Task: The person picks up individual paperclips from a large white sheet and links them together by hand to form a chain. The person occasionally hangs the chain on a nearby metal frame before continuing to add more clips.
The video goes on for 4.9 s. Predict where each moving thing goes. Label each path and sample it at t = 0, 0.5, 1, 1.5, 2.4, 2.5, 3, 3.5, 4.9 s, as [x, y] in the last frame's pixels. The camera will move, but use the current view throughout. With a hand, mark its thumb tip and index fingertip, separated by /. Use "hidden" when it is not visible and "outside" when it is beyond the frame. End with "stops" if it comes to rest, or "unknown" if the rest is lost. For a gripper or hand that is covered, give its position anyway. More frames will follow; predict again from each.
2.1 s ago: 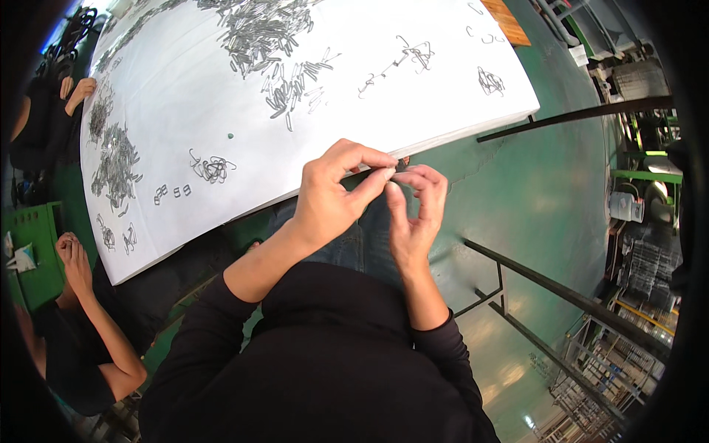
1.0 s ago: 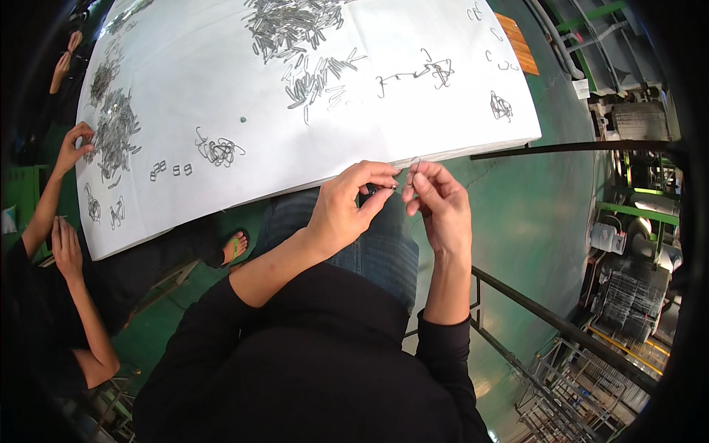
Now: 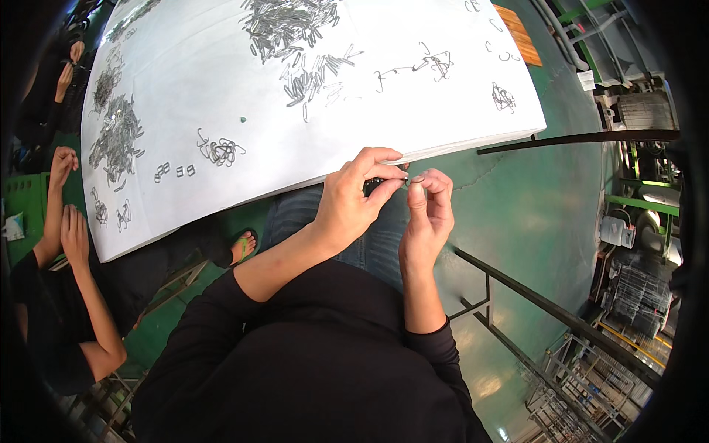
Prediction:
linked metal clip chain: [382, 181] [389, 182] [390, 182] [404, 176] [386, 185] [389, 185] [390, 192] [383, 188] [384, 180]
bent wire hook: hidden hidden hidden hidden [422, 58] [422, 58] [445, 65] [440, 70] [414, 183]
oval metal clip: hidden hidden [396, 143] [409, 168] hidden hidden hidden hidden hidden
left hand: [398, 183]/[395, 156] [353, 113]/[358, 101] [388, 143]/[388, 137] [397, 175]/[401, 165] [392, 192]/[392, 183] [390, 193]/[392, 184] [390, 197]/[393, 188] [385, 193]/[388, 186] [332, 90]/[332, 85]
right hand: [411, 185]/[414, 182] [411, 185]/[416, 182] [402, 185]/[405, 183] [398, 185]/[401, 182] [429, 70]/[432, 66] [438, 71]/[440, 70] [450, 74]/[453, 74] [435, 77]/[441, 74] [417, 187]/[420, 184]

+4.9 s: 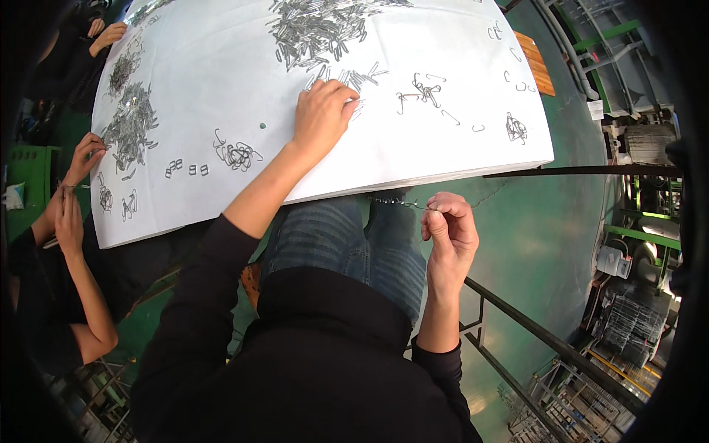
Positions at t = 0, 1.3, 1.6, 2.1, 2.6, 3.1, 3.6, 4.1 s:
linked metal clip chain: [399, 203] [421, 203] [416, 200] [405, 210] [389, 216] [396, 209] [391, 214] [389, 206]
bent wire hook: [451, 117] [451, 117] [451, 117] [441, 127] [426, 220] [422, 213] [423, 222] hidden
oval metal clip: hidden [358, 111] [358, 111] [358, 111] [358, 111] [358, 111] [364, 110] [409, 180]
left hand: [353, 106]/[354, 101] [416, 201]/[420, 194] [409, 206]/[416, 200] [409, 217]/[414, 211] [400, 220]/[409, 209] [400, 216]/[409, 197] [363, 112]/[363, 104] [405, 174]/[408, 170]
right hand: [430, 212]/[432, 209] [413, 209]/[425, 211] [453, 183]/[457, 180] [444, 128]/[447, 128] [423, 225]/[424, 221] [420, 216]/[423, 214] [418, 225]/[424, 221] [401, 215]/[409, 210]

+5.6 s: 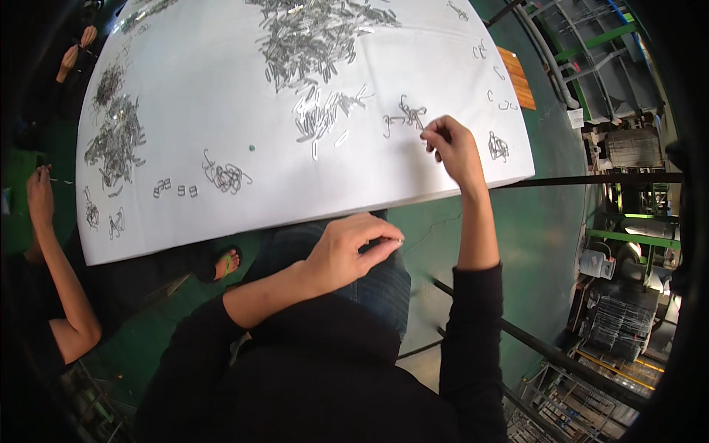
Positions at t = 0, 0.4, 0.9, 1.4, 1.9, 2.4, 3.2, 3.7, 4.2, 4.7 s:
linked metal clip chain: [388, 240] [373, 236] [386, 234] [376, 236] [394, 228] [388, 228] [374, 229] [379, 228] [381, 233] [380, 243]
bent wire hook: [422, 131] [413, 236] [409, 240] [399, 237] hidden hidden hidden hidden hidden hidden
bent wire hook: hidden hidden hidden hidden hidden hidden [425, 135] [412, 230] [420, 236] [411, 244]
oval metal clip: hidden hidden hidden [354, 142] [405, 215] hidden hidden hidden hidden hidden
left hand: [393, 244]/[398, 238] [389, 239]/[391, 232] [371, 206]/[373, 199] [356, 150]/[357, 142] [397, 220]/[396, 214] [394, 235]/[397, 228] [392, 234]/[395, 228] [388, 232]/[399, 221] [326, 160]/[321, 149] [313, 150]/[318, 142]
right hand: [424, 134]/[426, 134] [411, 240]/[411, 237] [402, 242]/[409, 240] [394, 240]/[400, 237] [390, 235]/[397, 232] [429, 142]/[430, 140] [427, 136]/[425, 140] [415, 231]/[415, 230] [416, 239]/[422, 236] [404, 247]/[410, 246]

